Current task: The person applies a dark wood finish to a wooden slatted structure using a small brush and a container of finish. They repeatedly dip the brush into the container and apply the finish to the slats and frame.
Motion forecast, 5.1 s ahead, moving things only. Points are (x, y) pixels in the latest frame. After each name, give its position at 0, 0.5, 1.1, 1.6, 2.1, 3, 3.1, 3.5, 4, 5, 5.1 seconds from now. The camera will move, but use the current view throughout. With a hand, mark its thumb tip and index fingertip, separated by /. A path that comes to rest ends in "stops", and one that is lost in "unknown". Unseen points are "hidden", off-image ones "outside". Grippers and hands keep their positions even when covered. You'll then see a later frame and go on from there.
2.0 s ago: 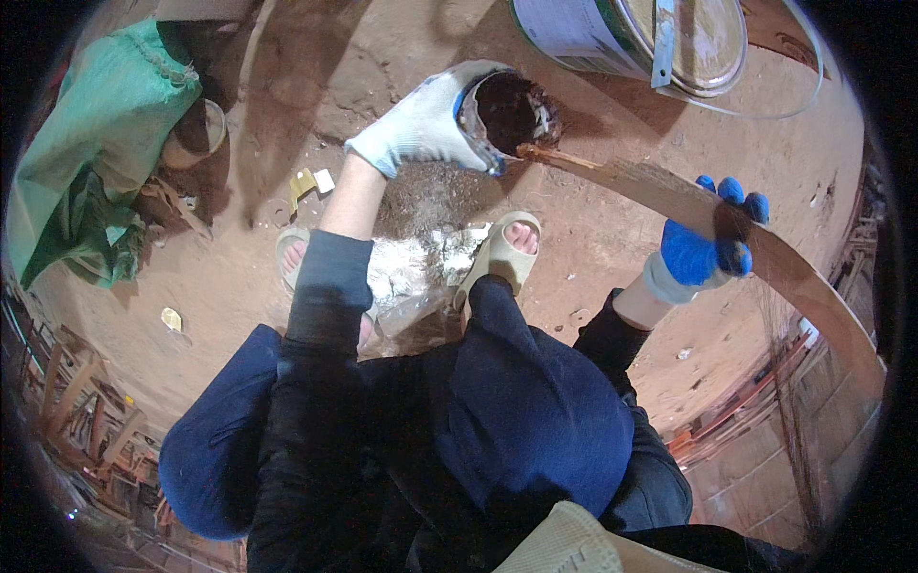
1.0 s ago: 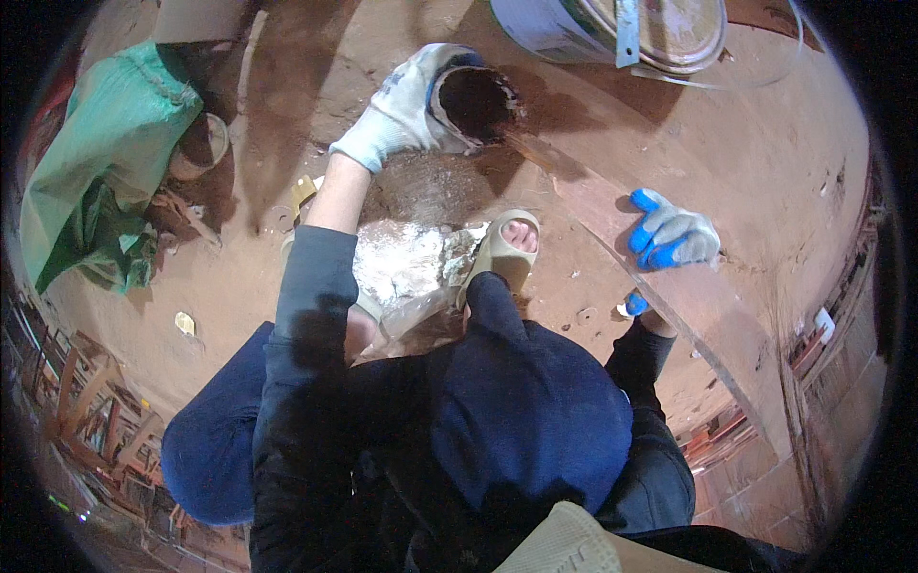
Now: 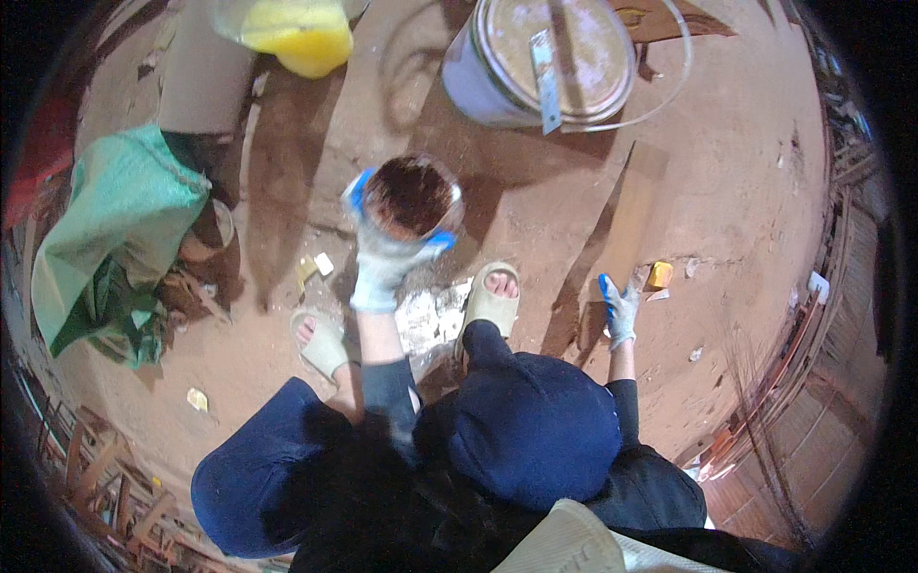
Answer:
small stained container of dark finish: (412, 199) (265, 326) hidden hidden hidden hidden hidden hidden hidden hidden hidden
long tapered wooden strip: (627, 236) (645, 227) hidden hidden hidden hidden hidden hidden hidden hidden hidden
thin flat metal scraper: (545, 82) (560, 82) hidden hidden hidden hidden hidden outside hidden hidden hidden
left hand: (450, 242)/(379, 175) (241, 271)/(260, 232) unknown
right hand: (607, 278)/(620, 268) (550, 108)/(526, 143) unknown

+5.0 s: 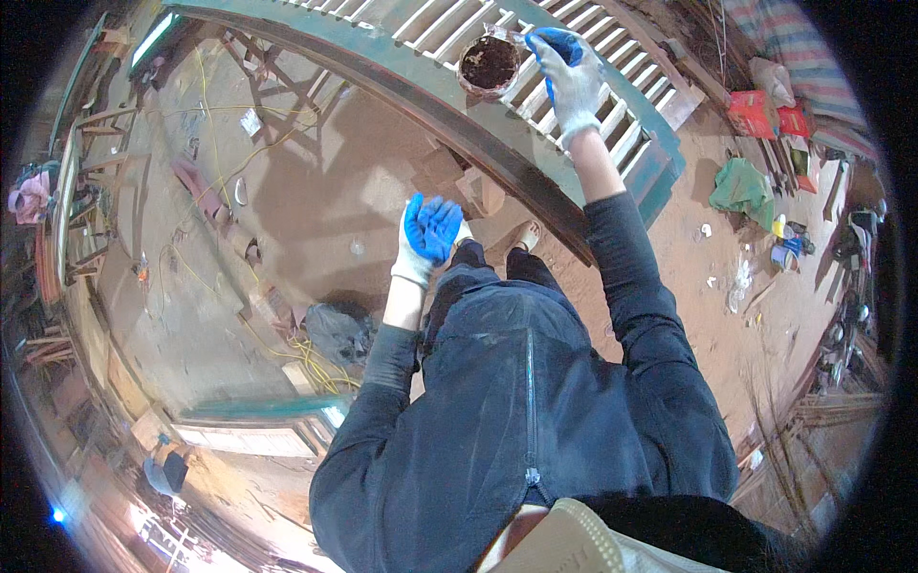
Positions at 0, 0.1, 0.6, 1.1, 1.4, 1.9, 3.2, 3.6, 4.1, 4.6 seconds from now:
left hand: (414, 196)/(439, 199) (410, 216)/(431, 217) (403, 306)/(398, 297) (470, 374)/(450, 350) (485, 385)/(472, 366) (471, 408)/(451, 388) (474, 355)/(458, 337) (448, 334)/(454, 319) (453, 349)/(458, 354) (455, 361)/(461, 363)
right hand: (531, 42)/(536, 35) (523, 34)/(531, 38) (593, 65)/(593, 58) (629, 360)/(623, 352) (633, 365)/(628, 356) (632, 354)/(627, 342) (515, 320)/(491, 307) (473, 363)/(463, 329) (493, 366)/(483, 335) (517, 363)/(504, 332)

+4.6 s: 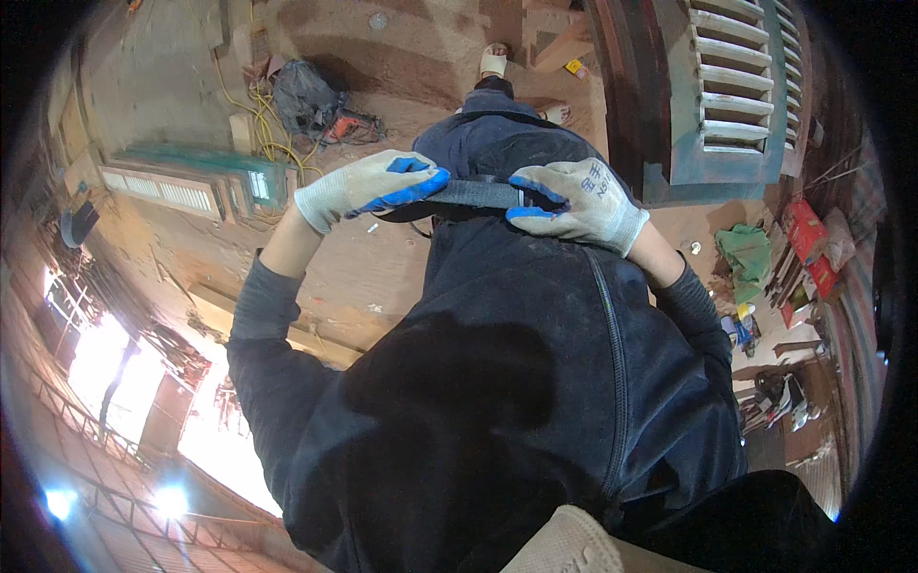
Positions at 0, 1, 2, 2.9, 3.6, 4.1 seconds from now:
left hand: (440, 177)/(441, 183) (399, 152)/(378, 165) (409, 273)/(413, 270) (405, 183)/(398, 152) (349, 76)/(343, 61) (451, 123)/(449, 120)
right hand: (517, 227)/(517, 181) (506, 218)/(506, 169) (552, 317)/(549, 309) (611, 252)/(612, 242) (612, 222)/(609, 221) (618, 212)/(615, 209)

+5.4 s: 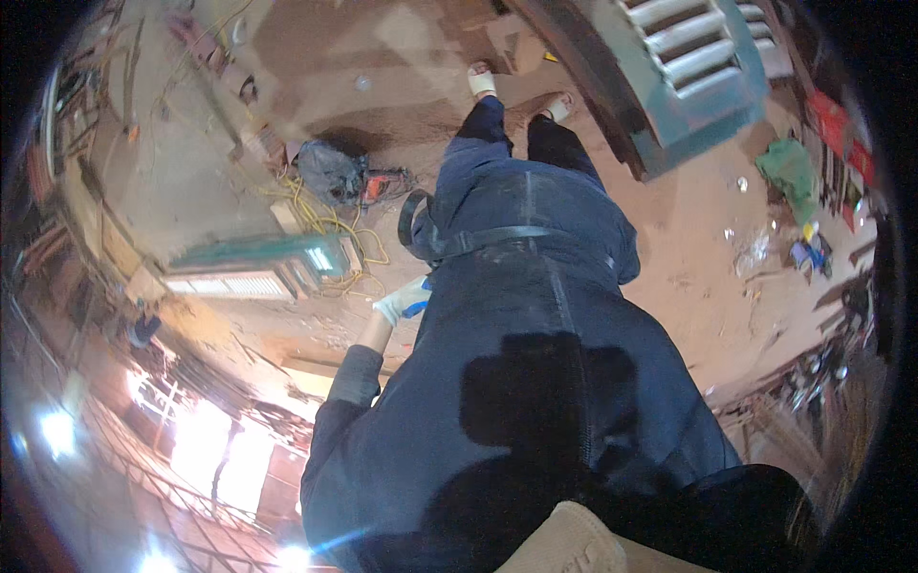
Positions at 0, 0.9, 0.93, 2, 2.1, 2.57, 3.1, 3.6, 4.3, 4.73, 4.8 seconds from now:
left hand: (439, 297)/(443, 289) (431, 257)/(434, 241) (430, 254)/(436, 239) (464, 227)/(460, 216) (458, 225)/(453, 211) (473, 269)/(457, 242) (430, 268)/(436, 247) (394, 253)/(389, 233) (380, 223)/(381, 230) (365, 192)/(363, 195) (363, 190)/(361, 193)
right hand: (593, 291)/(591, 282) (467, 248)/(456, 209) (465, 247)/(457, 209) (474, 264)/(459, 238) (474, 259)/(458, 227) (497, 266)/(478, 217) (481, 264)/(482, 227) (635, 154)/(628, 140) (563, 288)/(564, 269) (590, 294)/(574, 284) (588, 292)/(572, 285)

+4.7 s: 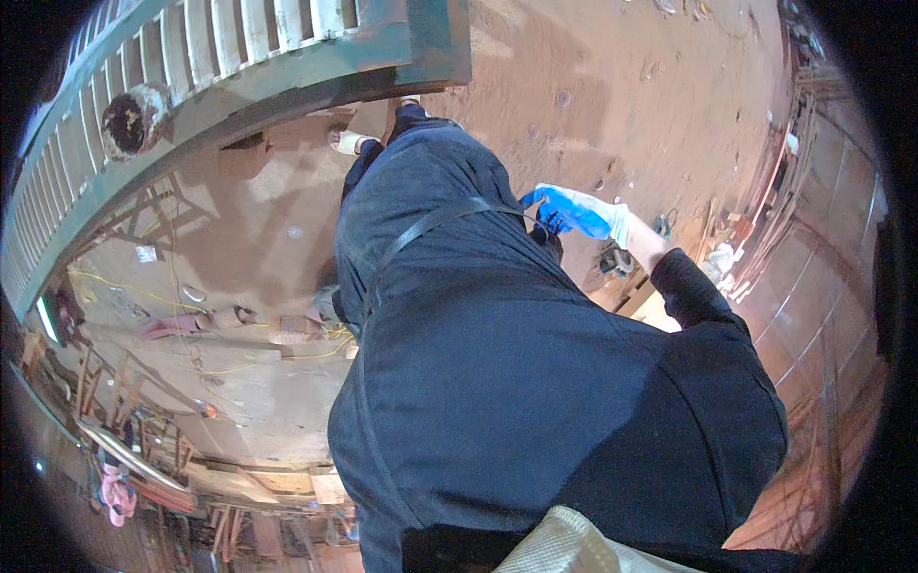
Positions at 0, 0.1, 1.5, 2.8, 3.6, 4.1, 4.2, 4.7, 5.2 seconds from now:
small stained container of dark finish: (135, 122) (135, 122) (135, 122) (135, 122) (150, 116) (126, 360) (157, 403) (194, 450) (194, 480)
thin flat metal scraper: hidden hidden hidden hidden hidden hidden hidden (184, 443) (178, 474)
left hand: (345, 316)/(349, 317) (343, 317)/(346, 317) (426, 318)/(418, 313) (380, 321)/(372, 311) (402, 326)/(412, 327) (230, 385)/(226, 370) (202, 393)/(191, 374) (213, 457)/(193, 445) (204, 484)/(192, 474)
right hand: (538, 210)/(524, 214) (535, 210)/(523, 217) (373, 178)/(364, 162) (398, 301)/(375, 277) (175, 111)/(117, 111) (133, 335)/(107, 349) (162, 384)/(141, 395) (177, 474)/(169, 474) (186, 483)/(186, 485)

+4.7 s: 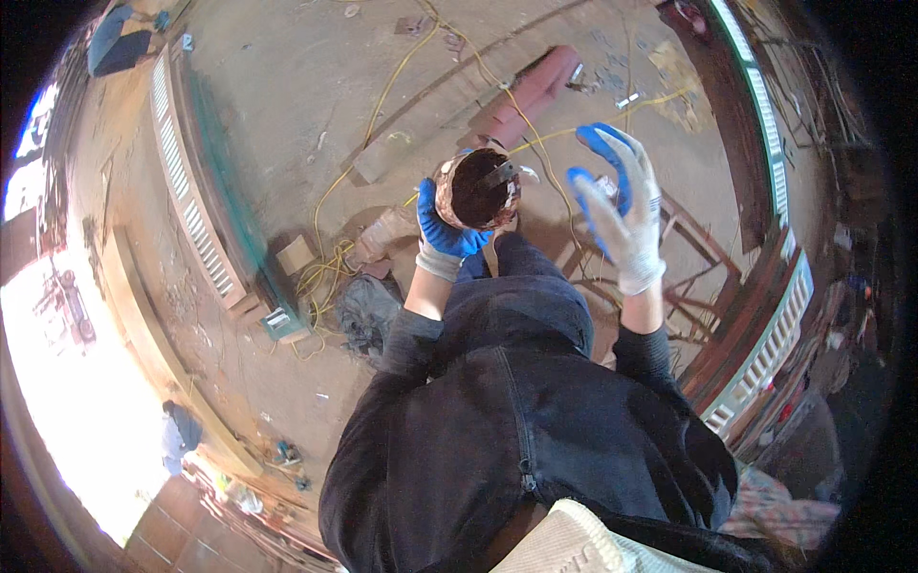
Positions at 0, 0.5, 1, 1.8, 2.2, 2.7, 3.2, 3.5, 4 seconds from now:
small stained container of dark finish: (478, 188) outside outside hidden hidden hidden hidden hidden hidden
thin flat metal scraper: (506, 173) outside hidden hidden hidden hidden hidden hidden hidden
left hand: (413, 181)/(474, 157) outside outside unknown
right hand: (552, 196)/(576, 138) outside unknown

